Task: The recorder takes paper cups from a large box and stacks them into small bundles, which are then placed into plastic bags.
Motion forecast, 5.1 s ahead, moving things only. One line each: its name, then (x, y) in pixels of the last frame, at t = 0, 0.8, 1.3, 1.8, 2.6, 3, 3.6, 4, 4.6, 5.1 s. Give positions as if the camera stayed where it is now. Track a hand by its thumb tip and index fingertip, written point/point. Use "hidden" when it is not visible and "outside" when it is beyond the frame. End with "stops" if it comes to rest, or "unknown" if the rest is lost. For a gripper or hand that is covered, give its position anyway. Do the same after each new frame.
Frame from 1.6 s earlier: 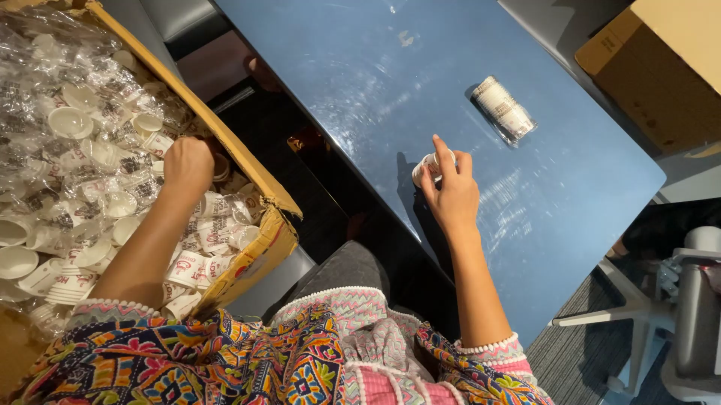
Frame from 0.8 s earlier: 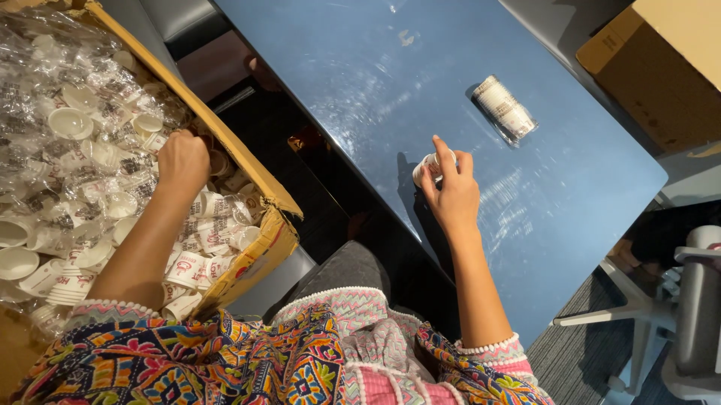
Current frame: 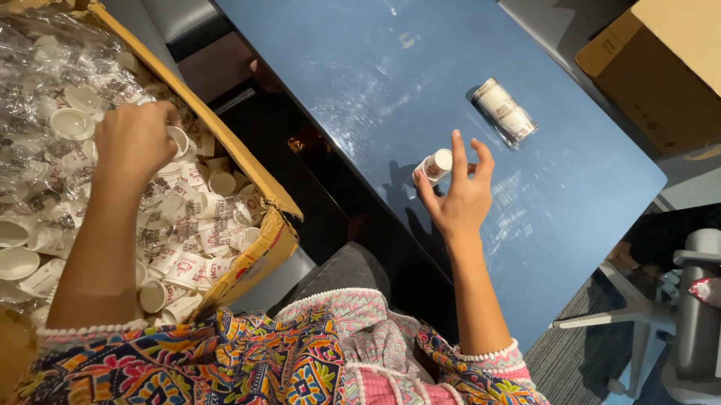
white printed paper cup: (173, 142) (456, 157) (444, 158) (445, 160) (445, 160) (445, 160) (445, 160) (445, 160) hidden hidden
white printed paper cup: hidden hidden hidden hidden hidden hidden (170, 138) (348, 188) (448, 157) (449, 157)
left hand: (170, 141)/(174, 124) (263, 137)/(254, 126) (219, 176)/(202, 166) (205, 167)/(203, 166) (205, 169)/(202, 171) (196, 155)/(196, 153) (155, 133)/(166, 113) (325, 189)/(327, 181) (212, 148)/(203, 149) (249, 178)/(239, 161)
right hand: (417, 173)/(449, 134) (443, 148)/(471, 126) (424, 161)/(436, 136) (423, 162)/(437, 136) (424, 166)/(440, 138) (426, 168)/(439, 139) (418, 161)/(466, 129) (346, 191)/(351, 151) (424, 157)/(441, 135) (423, 157)/(440, 134)

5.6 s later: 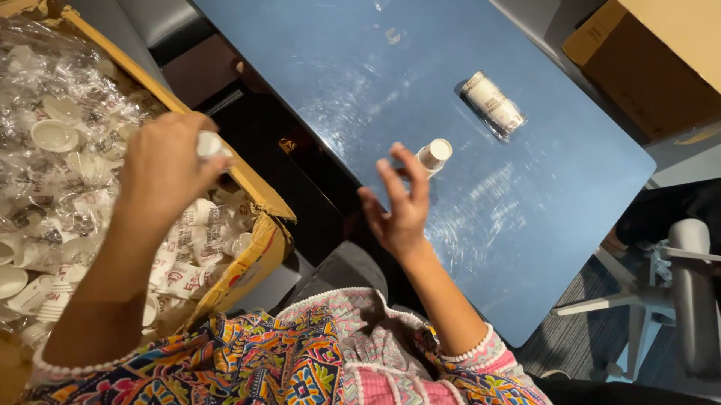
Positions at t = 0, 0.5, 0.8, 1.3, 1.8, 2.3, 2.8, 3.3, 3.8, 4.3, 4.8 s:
white printed paper cup: (211, 147) (445, 149) (443, 147) (432, 151) stops
left hand: (237, 162)/(218, 136) (285, 159)/(268, 108) (141, 89)/(125, 76) (183, 166)/(177, 160) (217, 167)/(206, 162) (236, 177)/(208, 167) (233, 176)/(201, 171) (220, 189)/(187, 186) (196, 179)/(197, 176) (205, 196)/(199, 184) (191, 183)/(175, 180)
right hand: (362, 188)/(381, 163) (422, 146)/(442, 132) (423, 148)/(442, 128) (407, 150)/(425, 132) (407, 156)/(422, 139) stops

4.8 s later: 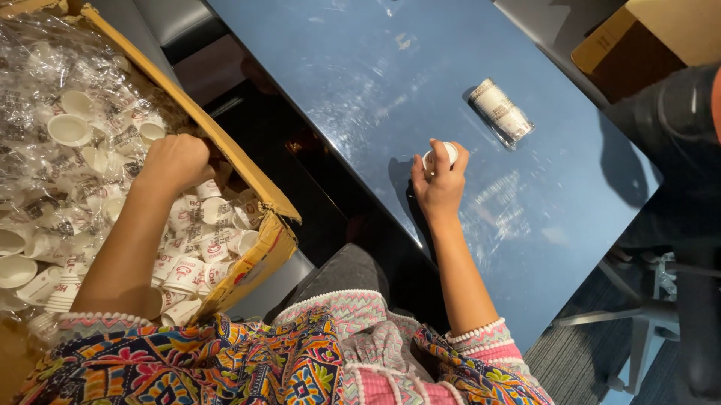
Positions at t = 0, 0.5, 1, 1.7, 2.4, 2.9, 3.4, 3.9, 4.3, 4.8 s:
white printed paper cup: (204, 174) (172, 118) (336, 182) (441, 153) (448, 152) (448, 152) (448, 152) hidden hidden hidden
white printed paper cup: hidden hidden hidden hidden hidden (176, 130) (371, 183) (447, 151) stops
left hand: (204, 174)/(189, 170) (176, 127)/(155, 122) (330, 178)/(337, 180) (212, 175)/(206, 176) (216, 179)/(213, 162) (169, 120)/(155, 122) (322, 165)/(334, 163) (211, 162)/(197, 167) (226, 170)/(228, 160) (215, 181)/(204, 175)
right hand: (417, 157)/(434, 140) (410, 160)/(451, 149) (328, 195)/(324, 189) (420, 155)/(440, 132) (421, 155)/(442, 132) (415, 161)/(458, 137) (344, 184)/(350, 180) (423, 148)/(440, 134) stops

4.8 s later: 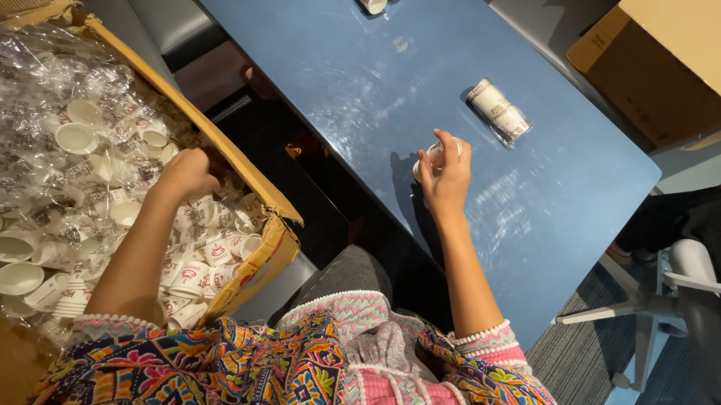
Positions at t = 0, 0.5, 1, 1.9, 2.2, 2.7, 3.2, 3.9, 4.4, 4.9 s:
white printed paper cup: hidden hidden hidden (337, 160) (458, 135) (446, 145) stops
left hand: (211, 187)/(200, 181) (210, 178)/(201, 175) (189, 124)/(154, 133) (281, 158)/(265, 145) (211, 153)/(190, 160) (236, 183)/(232, 175) (253, 179)/(230, 163) (258, 189)/(225, 179) (241, 201)/(232, 189) (218, 180)/(204, 173)
right hand: (419, 151)/(438, 132) (418, 155)/(437, 130) (411, 151)/(453, 123) (327, 172)/(346, 134) (444, 142)/(465, 125) (431, 155)/(452, 136) (418, 157)/(451, 114) (420, 143)/(453, 109) (423, 144)/(449, 118) (429, 145)/(450, 120)

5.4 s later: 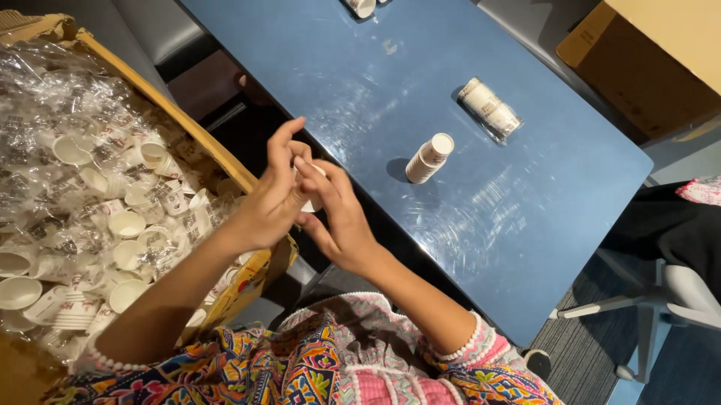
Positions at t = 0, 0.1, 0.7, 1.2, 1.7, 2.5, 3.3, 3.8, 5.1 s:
white printed paper cup: (310, 189) (317, 191) (453, 130) (435, 147) (437, 147) (437, 147) hidden hidden hidden
white printed paper cup: hidden hidden hidden hidden hidden (192, 155) (440, 142) stops
left hand: (302, 175)/(288, 118) (303, 188)/(293, 125) (268, 140)/(259, 106) (180, 164)/(170, 176) (229, 166)/(202, 137) (210, 171)/(180, 155) (181, 104)/(170, 90) (181, 154)/(187, 157) (200, 161)/(187, 181)
right hand: (303, 208)/(310, 161) (305, 214)/(308, 170) (433, 133)/(447, 112) (411, 148)/(433, 129) (412, 153)/(435, 135) (405, 155)/(443, 141) (424, 139)/(440, 132) (419, 144)/(439, 134) (432, 152)/(469, 126)

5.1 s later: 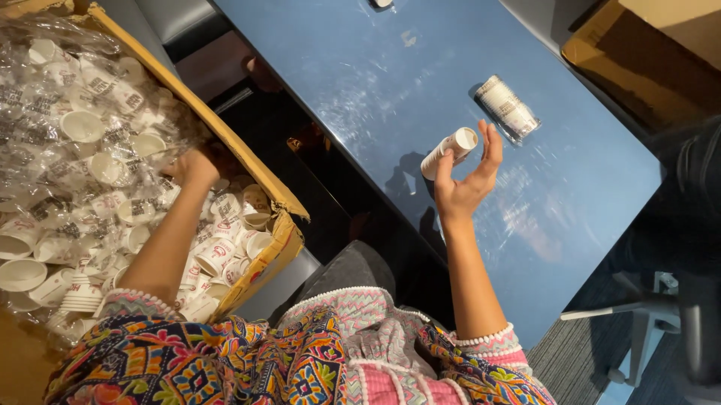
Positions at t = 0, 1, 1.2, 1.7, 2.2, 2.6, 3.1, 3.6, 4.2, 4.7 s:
white printed paper cup: hidden hidden hidden hidden hidden hidden (217, 102) (483, 134) (453, 137) (453, 137)
left hand: (216, 148)/(202, 167) (246, 103)/(262, 108) (187, 97)/(194, 103) (251, 175)/(236, 153) (221, 180)/(213, 177) (210, 173)/(207, 165) (201, 97)/(209, 98) (327, 146)/(335, 141) (136, 118)/(124, 112) (128, 133)/(118, 113)
right hand: (452, 152)/(494, 127) (451, 137)/(463, 112) (440, 136)/(450, 115) (432, 143)/(446, 122) (434, 145)/(448, 123) (433, 145)/(448, 123) (396, 166)/(426, 150) (454, 133)/(471, 124) (431, 135)/(489, 102) (437, 133)/(473, 106)

